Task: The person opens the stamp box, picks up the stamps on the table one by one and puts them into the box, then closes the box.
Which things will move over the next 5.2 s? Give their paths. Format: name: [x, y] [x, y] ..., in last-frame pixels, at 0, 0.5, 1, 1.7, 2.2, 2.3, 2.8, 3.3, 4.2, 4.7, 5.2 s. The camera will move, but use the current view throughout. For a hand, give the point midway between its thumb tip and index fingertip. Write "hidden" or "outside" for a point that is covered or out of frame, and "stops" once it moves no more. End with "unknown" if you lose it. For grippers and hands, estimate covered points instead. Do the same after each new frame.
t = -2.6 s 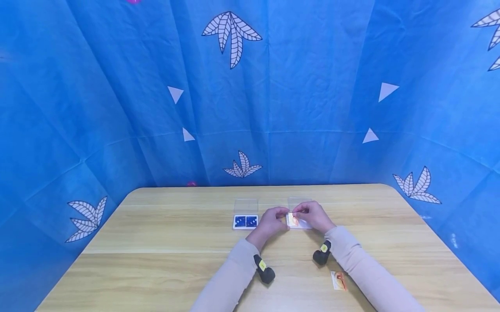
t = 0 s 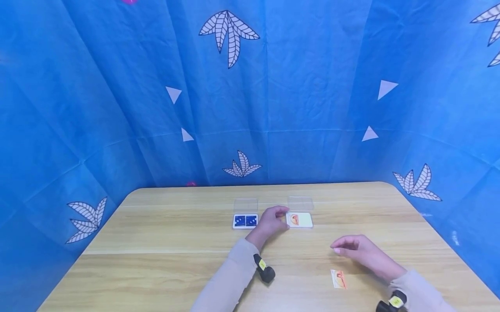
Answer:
orange and white stamp: [339, 279] [339, 279] [339, 278] [338, 278] [338, 279] [338, 279] [338, 278] [338, 276] [324, 248] [317, 231] [311, 222]
right hand: [331, 249] [339, 266] [340, 272] [338, 276] [338, 276] [338, 276] [338, 276] [337, 270] [326, 241] [319, 225] [312, 217]

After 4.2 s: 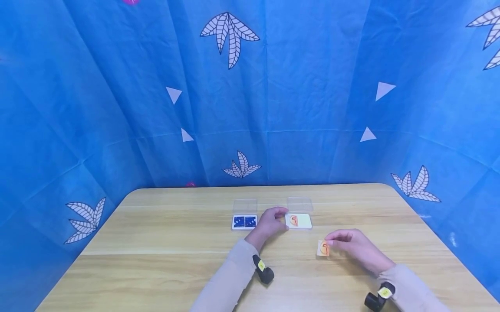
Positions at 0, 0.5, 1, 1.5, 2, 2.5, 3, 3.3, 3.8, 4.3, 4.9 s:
orange and white stamp: [323, 249] [317, 232] [310, 223] [307, 220] stops
right hand: [325, 241] [318, 226] [311, 218] [309, 215] [307, 214] [305, 213] [304, 214] [304, 215] [303, 214] [304, 214] [305, 209]

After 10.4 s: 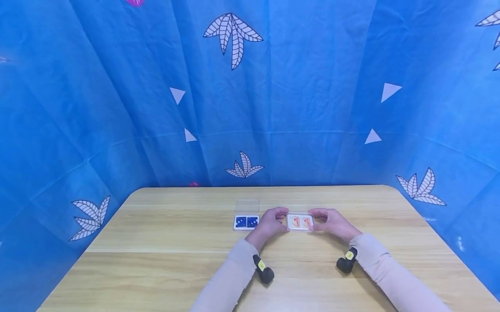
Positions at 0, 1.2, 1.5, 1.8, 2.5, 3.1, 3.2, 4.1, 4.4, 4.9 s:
left hand: [287, 221] [288, 222] [288, 221] [288, 223] [288, 223] [288, 223] [288, 222] [284, 217] [276, 213] [260, 210]
right hand: [307, 221] [306, 222] [306, 222] [307, 223] [307, 223] [309, 223] [309, 222] [306, 214] [299, 212] [285, 210]

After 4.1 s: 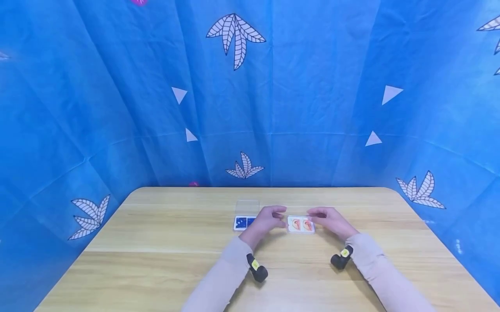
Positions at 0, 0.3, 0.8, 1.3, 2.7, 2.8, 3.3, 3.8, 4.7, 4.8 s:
left hand: [285, 218] [277, 214] [260, 211] [243, 212] [233, 222] stops
right hand: [307, 216] [299, 213] [286, 211] [274, 210] [255, 206] stops

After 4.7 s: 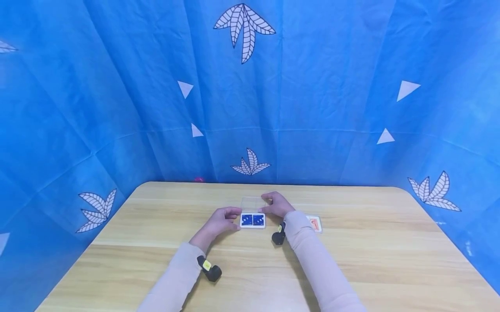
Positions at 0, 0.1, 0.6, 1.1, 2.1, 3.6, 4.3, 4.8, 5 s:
clear plastic box lid: [254, 204] [254, 204] [254, 204] [254, 204] [253, 208] [252, 221] stops
right hand: [257, 203] [257, 204] [259, 205] [259, 204] [259, 210] [258, 218] stops

